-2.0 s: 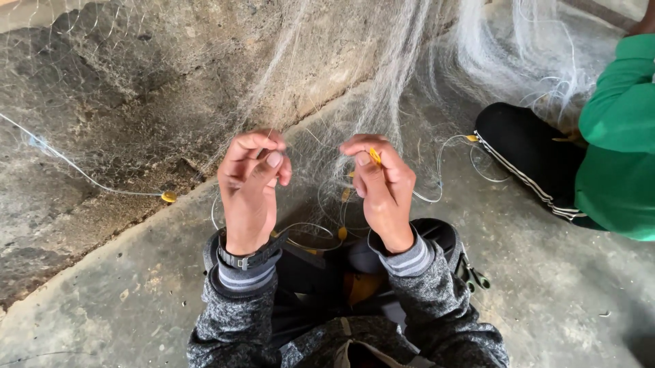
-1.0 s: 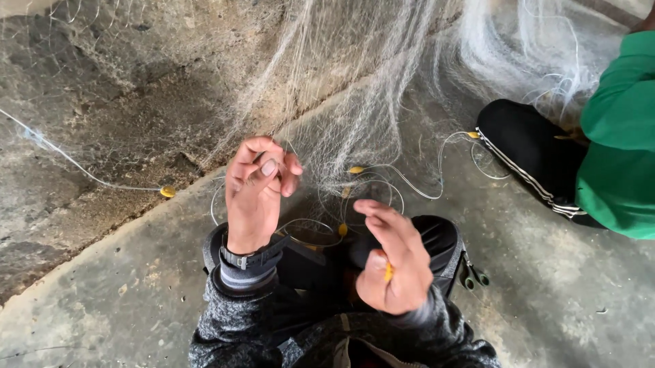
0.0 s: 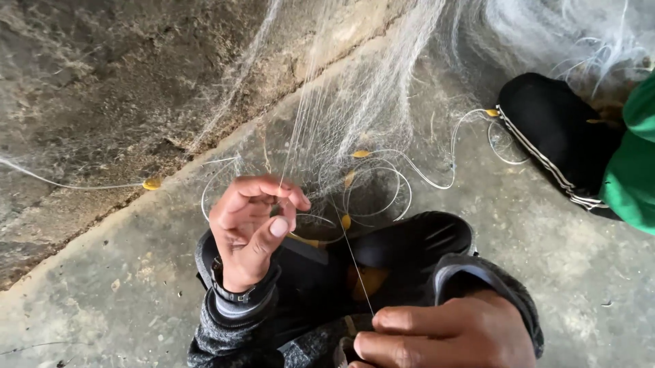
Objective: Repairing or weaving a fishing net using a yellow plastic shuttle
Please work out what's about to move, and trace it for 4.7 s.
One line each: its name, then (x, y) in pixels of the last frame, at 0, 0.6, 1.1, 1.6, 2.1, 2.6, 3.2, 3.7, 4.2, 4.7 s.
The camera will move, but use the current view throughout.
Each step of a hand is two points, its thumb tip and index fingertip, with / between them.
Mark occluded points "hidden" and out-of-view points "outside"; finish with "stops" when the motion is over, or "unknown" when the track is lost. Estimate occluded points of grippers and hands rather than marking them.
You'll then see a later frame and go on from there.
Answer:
black-handled scissors: hidden hidden hidden hidden (514, 249) (384, 227) (372, 196) (338, 239) (367, 202) (356, 201)
white nylon fishing net: (348, 107) (345, 111) (367, 127) (374, 127) (367, 122) (363, 131) (372, 121) (371, 127) (376, 128) (371, 131)
left hand: (282, 219)/(285, 190) (280, 208)/(284, 188) (280, 187)/(286, 182) (283, 180)/(287, 177) (284, 161)/(288, 153) (305, 175)/(302, 166) (307, 168)/(303, 161) (317, 179)/(310, 171) (308, 180)/(304, 172) (307, 182)/(298, 174)
right hand: outside/(394, 361) (517, 191)/(493, 144) (469, 275)/(476, 262) (468, 284)/(471, 279) (489, 254)/(504, 243) (381, 207)/(388, 178) (378, 180)/(382, 148) (345, 222)/(338, 184) (375, 186)/(376, 149) (364, 191)/(364, 158)

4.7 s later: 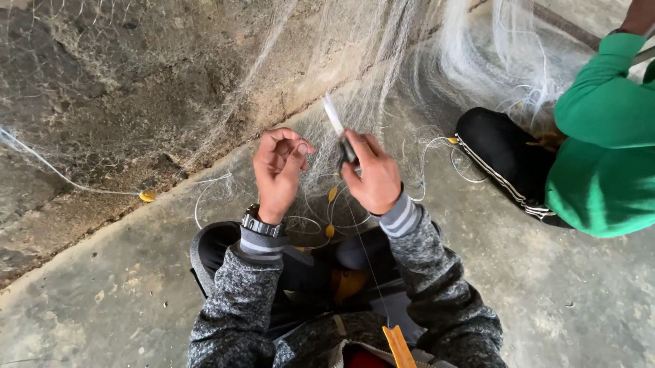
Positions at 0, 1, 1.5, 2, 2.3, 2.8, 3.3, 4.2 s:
black-handled scissors: (342, 138) (347, 130) (323, 148) (322, 152) (320, 147) stops
left hand: (303, 145)/(296, 137) (288, 144)/(285, 138) (293, 147)/(288, 141) (294, 150)/(290, 143) (295, 152)/(290, 144) (295, 154)/(291, 146) (293, 154)/(289, 146) (293, 161)/(289, 151)
right hand: (347, 164)/(346, 134) (358, 152)/(353, 119) (327, 173)/(327, 140) (325, 173)/(325, 140) (322, 167)/(325, 135) (315, 162)/(319, 134) stops

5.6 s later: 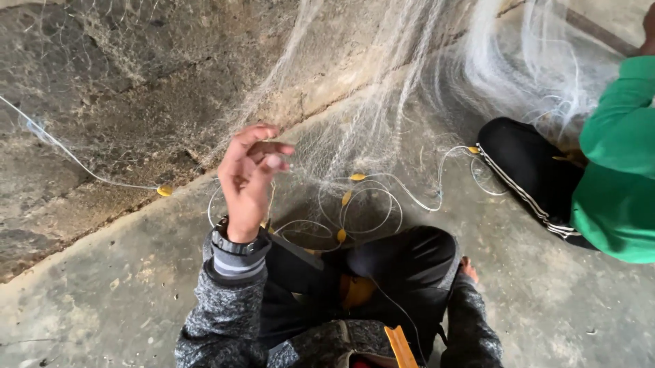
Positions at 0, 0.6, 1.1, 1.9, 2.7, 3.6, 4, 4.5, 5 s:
yellow plastic netting shuttle: (401, 348) (401, 348) (401, 348) (401, 348) (401, 348) (401, 271) (401, 239) (299, 335) (493, 131)
white nylon fishing net: (358, 114) (332, 97) (329, 102) (327, 104) (330, 106) (329, 108) (321, 108) (317, 111) (315, 111)
left hand: (273, 155)/(270, 132) (235, 170)/(263, 142) (246, 139)/(247, 122) (223, 147)/(236, 131) (214, 153)/(235, 148) (239, 171)/(245, 161) (246, 163)/(243, 159) (265, 170)/(245, 156) (251, 173)/(247, 162)
right hand: (448, 240)/(463, 235) (291, 139)/(286, 133) (320, 144)/(315, 144) (318, 153)/(316, 153) (319, 161)/(317, 161) (421, 359)/outside (369, 224)/(355, 215) (278, 317)/(259, 326) (465, 144)/(454, 128)

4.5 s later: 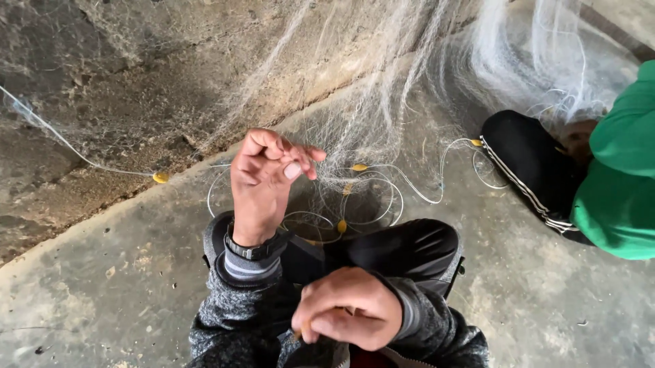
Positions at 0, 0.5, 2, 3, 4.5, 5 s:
yellow plastic netting shuttle: (303, 329) (511, 136) (347, 146) (573, 271) hidden (395, 64)
white nylon fishing net: (358, 110) (360, 111) (361, 104) (360, 119) (372, 124) (350, 128)
left hand: (301, 168)/(281, 153) (290, 172)/(285, 160) (291, 180)/(291, 166) (289, 170)/(286, 158) (306, 121)/(315, 115) (276, 111)/(280, 116)
right hand: (319, 322)/(296, 329) (524, 155)/(511, 138) (345, 148)/(341, 149) (590, 277)/(542, 276) unknown

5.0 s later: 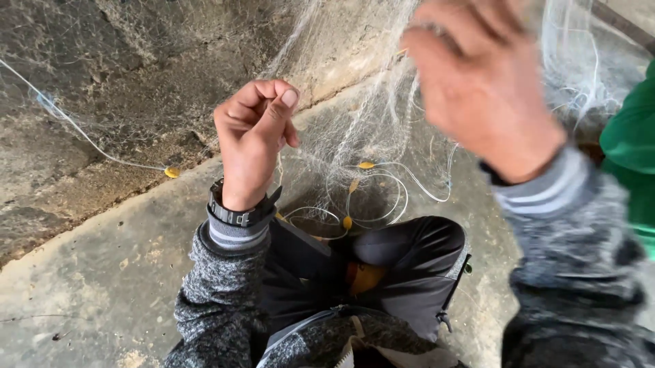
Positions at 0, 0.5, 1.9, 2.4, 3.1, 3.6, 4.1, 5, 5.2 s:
yellow plastic netting shuttle: (404, 52) (339, 93) (630, 47) (520, 119) hidden hidden hidden (357, 114) (357, 119)
white nylon fishing net: (360, 110) (337, 124) (363, 102) (365, 100) (357, 102) (348, 102) (350, 103) (334, 94) (334, 95)
left hand: (289, 93)/(293, 99) (291, 101)/(291, 103) (281, 111)/(287, 108) (279, 119)/(273, 98) (281, 116)/(286, 100) (275, 117)/(281, 100) (276, 117)/(283, 102) (267, 118)/(272, 100) (267, 117)/(273, 100)
right hand: (430, 34)/(418, 47) (334, 92)/(326, 87) (641, 53)/(613, 72) (489, 149)/(482, 135) unknown

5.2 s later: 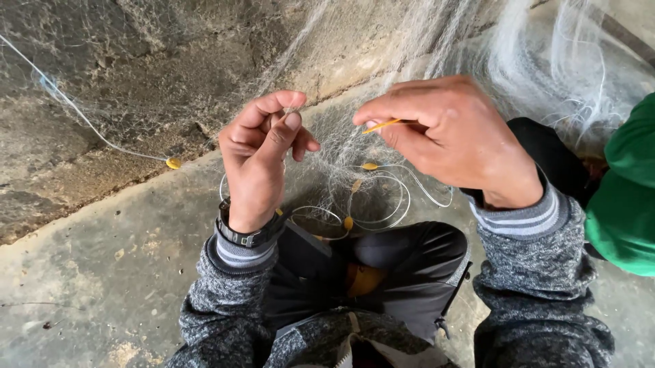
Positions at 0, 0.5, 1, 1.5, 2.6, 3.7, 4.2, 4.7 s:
yellow plastic netting shuttle: (387, 124) (382, 126) (397, 66) (370, 43) (382, 56) (363, 41) stops
white nylon fishing net: (363, 97) (365, 95) (364, 114) (362, 114) (363, 116) (356, 116) stops
right hand: (376, 123)/(354, 117) (375, 121)/(352, 119) (388, 61)/(368, 69) (376, 32)/(357, 44) (377, 45)/(356, 52) (365, 34)/(348, 43) stops

